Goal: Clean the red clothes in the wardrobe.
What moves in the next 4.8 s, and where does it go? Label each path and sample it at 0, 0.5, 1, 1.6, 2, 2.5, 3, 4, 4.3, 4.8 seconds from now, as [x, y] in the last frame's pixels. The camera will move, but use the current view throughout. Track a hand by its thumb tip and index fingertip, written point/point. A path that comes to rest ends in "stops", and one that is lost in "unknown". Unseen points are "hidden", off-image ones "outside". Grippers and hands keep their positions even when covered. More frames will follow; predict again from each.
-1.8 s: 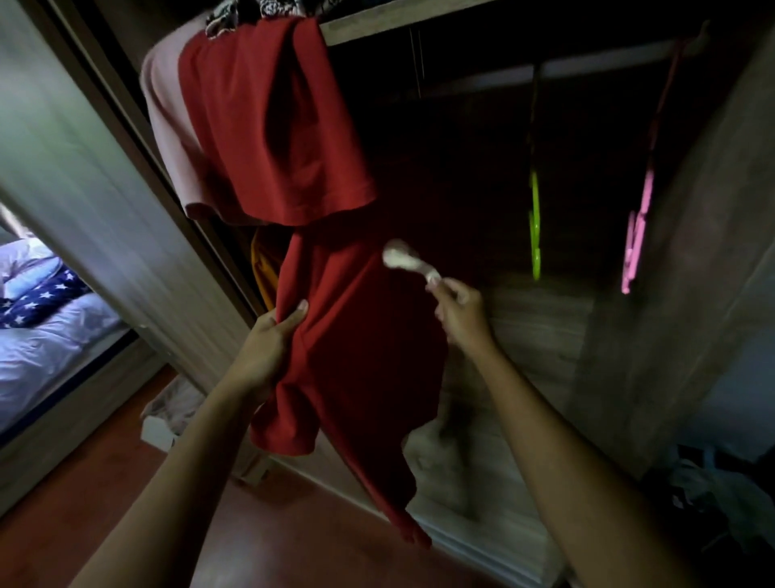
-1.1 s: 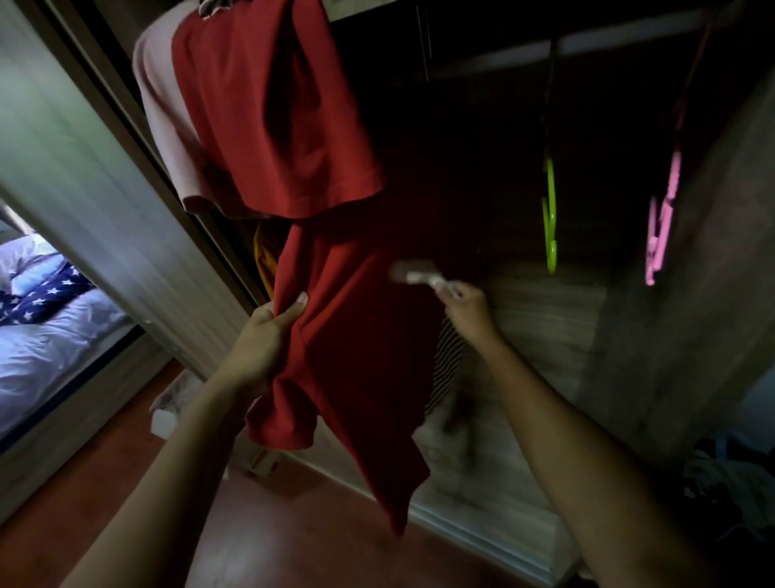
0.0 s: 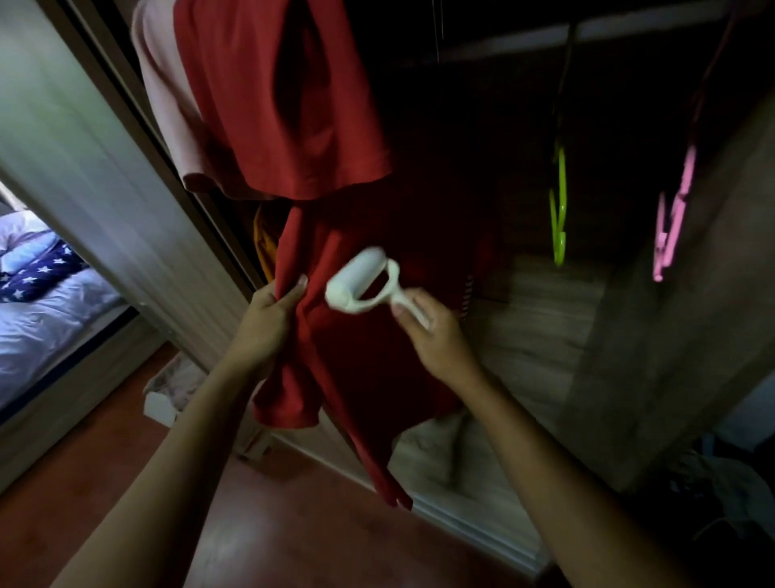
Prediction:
white lint roller: [369, 286] [365, 342] [369, 372] [416, 267] [387, 414] [386, 275] [357, 290] [398, 330] [416, 203] [400, 364]
plain red shirt: [369, 327] [362, 294] [362, 300] [360, 308] [360, 306] [363, 308] [364, 322] [357, 303] [360, 311] [361, 301]
left hand: [307, 279]/[321, 279] [296, 282]/[312, 273] [299, 281]/[314, 275] [299, 276]/[315, 275] [295, 277]/[311, 272] [301, 275]/[317, 278] [299, 264]/[308, 282] [295, 271]/[300, 294] [300, 272]/[306, 292] [302, 275]/[305, 299]
right hand: [397, 303]/[394, 306] [386, 349]/[386, 354] [380, 383]/[378, 384] [438, 286]/[434, 305] [396, 416]/[401, 417] [407, 287]/[405, 290] [379, 302]/[380, 311] [416, 339]/[415, 339] [437, 227]/[427, 236] [418, 368]/[420, 371]

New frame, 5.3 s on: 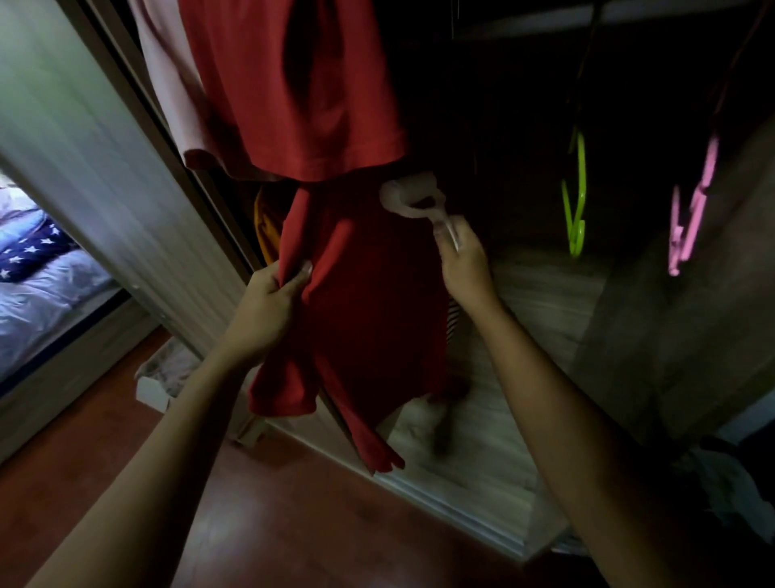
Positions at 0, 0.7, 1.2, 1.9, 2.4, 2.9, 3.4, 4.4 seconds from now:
white lint roller: [418, 201] [396, 285] [372, 301] [424, 205] [387, 357] [541, 457] hidden hidden
plain red shirt: [363, 297] [362, 288] [371, 281] [374, 292] [386, 283] [442, 293] [453, 311] [453, 311]
left hand: [309, 259]/[313, 279] [313, 263]/[319, 276] [315, 266]/[318, 284] [324, 272]/[332, 290] [332, 280]/[333, 302] [424, 368]/[430, 365] outside outside
right hand: [440, 225]/[430, 227] [417, 293]/[410, 295] [392, 317]/[389, 320] [442, 228]/[436, 231] [403, 361]/[404, 367] [537, 497]/[530, 511] unknown

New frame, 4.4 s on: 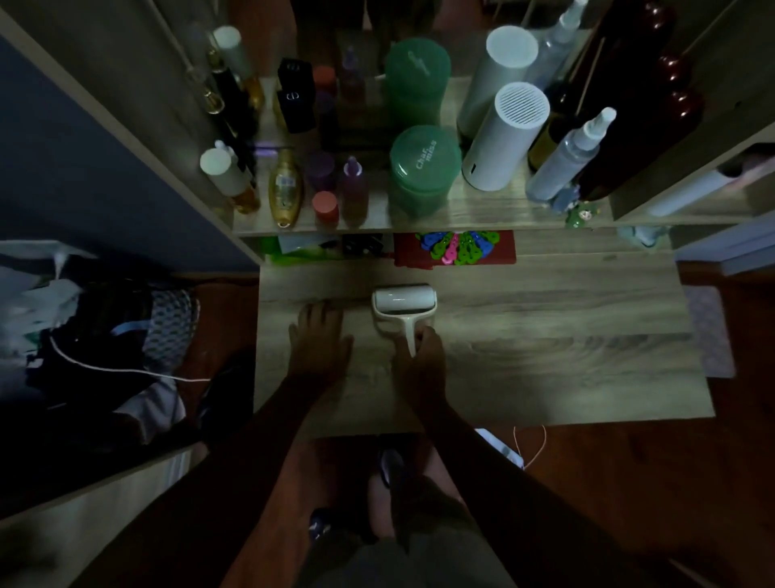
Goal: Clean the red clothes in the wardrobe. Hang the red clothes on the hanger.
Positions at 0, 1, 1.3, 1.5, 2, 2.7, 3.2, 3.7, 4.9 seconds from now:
left hand: [352, 337]/[337, 311] [271, 330]/[248, 305] outside unknown
right hand: [400, 337]/[412, 336] [316, 319]/[327, 305] outside unknown

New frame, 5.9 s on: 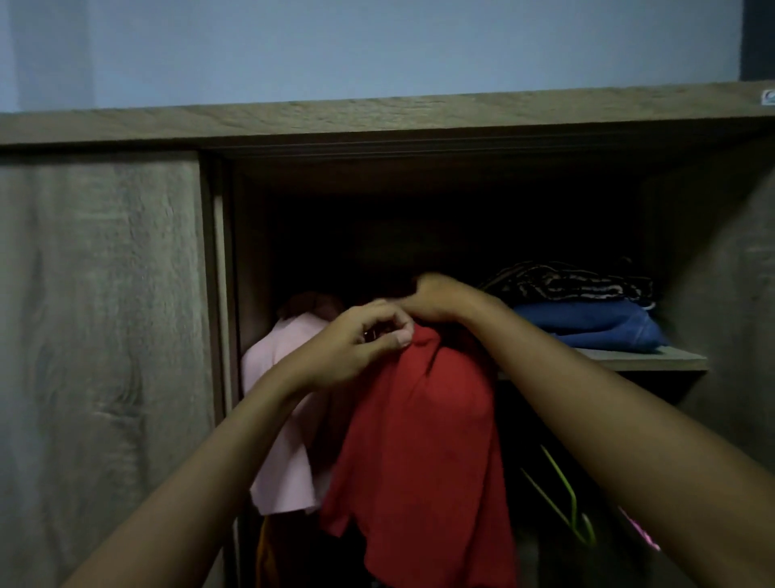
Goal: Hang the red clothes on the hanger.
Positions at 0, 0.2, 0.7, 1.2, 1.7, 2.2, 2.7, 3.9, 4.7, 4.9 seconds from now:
red polo shirt with white trim: [424, 455] [447, 456] [450, 459] [433, 469] [390, 476] outside outside outside outside outside
green plastic hanger: [562, 497] [562, 497] [562, 497] [562, 497] [562, 497] [562, 497] [562, 497] [540, 457] [577, 559] outside
left hand: [408, 335]/[412, 339] [386, 338]/[384, 346] [407, 288]/[382, 339] [380, 320]/[400, 306] [379, 339]/[402, 329] [423, 397]/[410, 397] [411, 454]/[411, 451] [466, 456]/[477, 501] [466, 515]/[470, 584] [471, 544]/outside
right hand: [381, 306]/[402, 307] [409, 327]/[422, 309] [444, 400]/[427, 369] [426, 456]/[410, 402] [450, 361]/[430, 311] [431, 398]/[468, 413] [512, 488]/[508, 482] [540, 450]/[543, 456] outside outside

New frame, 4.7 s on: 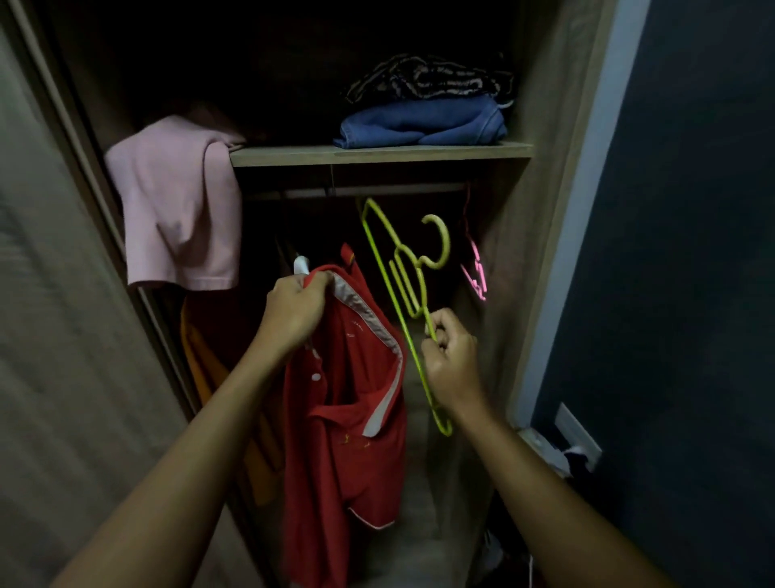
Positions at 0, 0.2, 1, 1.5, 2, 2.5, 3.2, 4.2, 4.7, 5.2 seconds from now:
red polo shirt with white trim: [345, 418] [331, 454] [314, 476] [306, 437] [318, 434] [288, 460] [265, 445] [260, 508] [263, 502] [298, 515]
green plastic hanger: [407, 291] [384, 328] [355, 236] [153, 205] [217, 316] [134, 347] [92, 376] [47, 406] outside [89, 386]
left hand: [326, 268]/[325, 306] [318, 275]/[320, 317] [319, 226]/[339, 265] [214, 161]/[244, 164] [177, 249]/[194, 246] [179, 245]/[186, 247] [130, 225]/[137, 231] [157, 235]/[164, 302] [224, 275]/[208, 293] [217, 291]/[199, 283]
right hand: [427, 339]/[427, 341] [416, 346]/[427, 344] [451, 231]/[449, 275] [359, 227]/[408, 251] [382, 327]/[418, 302] [330, 344]/[352, 321] [344, 279]/[385, 315] [249, 179]/[286, 227] [228, 152]/[262, 199] [292, 147]/[310, 196]

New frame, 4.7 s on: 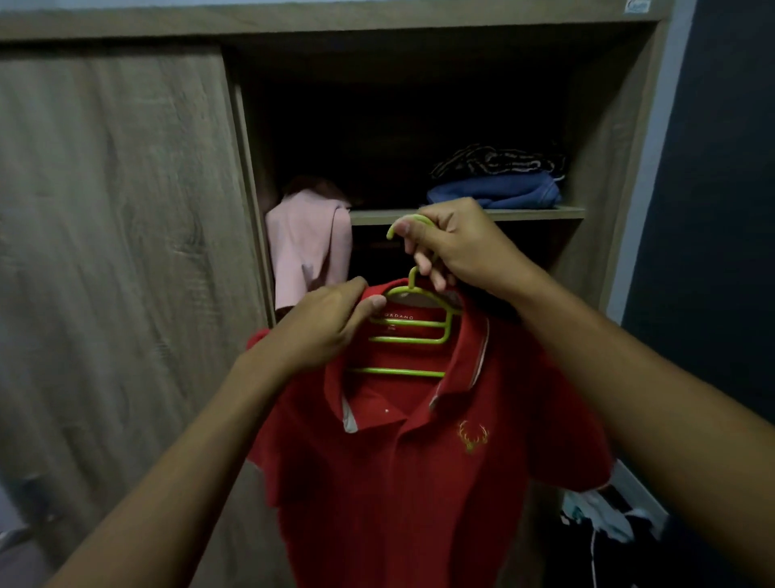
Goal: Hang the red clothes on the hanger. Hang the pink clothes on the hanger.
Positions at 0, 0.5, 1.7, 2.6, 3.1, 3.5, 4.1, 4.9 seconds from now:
plain red shirt: hidden hidden [424, 319] [409, 371] [408, 387] [393, 364] [393, 364] hidden
red polo shirt with white trim: [418, 449] [441, 461] [543, 453] [478, 379] [448, 381] [423, 363] [423, 363] hidden
green plastic hanger: [412, 321] [437, 314] [474, 338] [464, 254] [444, 265] hidden hidden hidden
pink shirt: [309, 242] [309, 242] [309, 242] [309, 242] [309, 242] [309, 242] [313, 275] [362, 259]
left hand: [383, 297]/[361, 311] [372, 308]/[353, 304] [417, 294]/[404, 314] [408, 328]/[388, 320] [407, 310]/[395, 318] [377, 214]/[366, 225] [330, 203]/[322, 212] [299, 177]/[300, 173]
right hand: [400, 220]/[409, 249] [438, 217]/[442, 247] [521, 312]/[533, 340] [472, 276]/[469, 297] [448, 280]/[445, 298] [416, 267]/[422, 280] [343, 159]/[360, 185] [373, 213]/[380, 211]

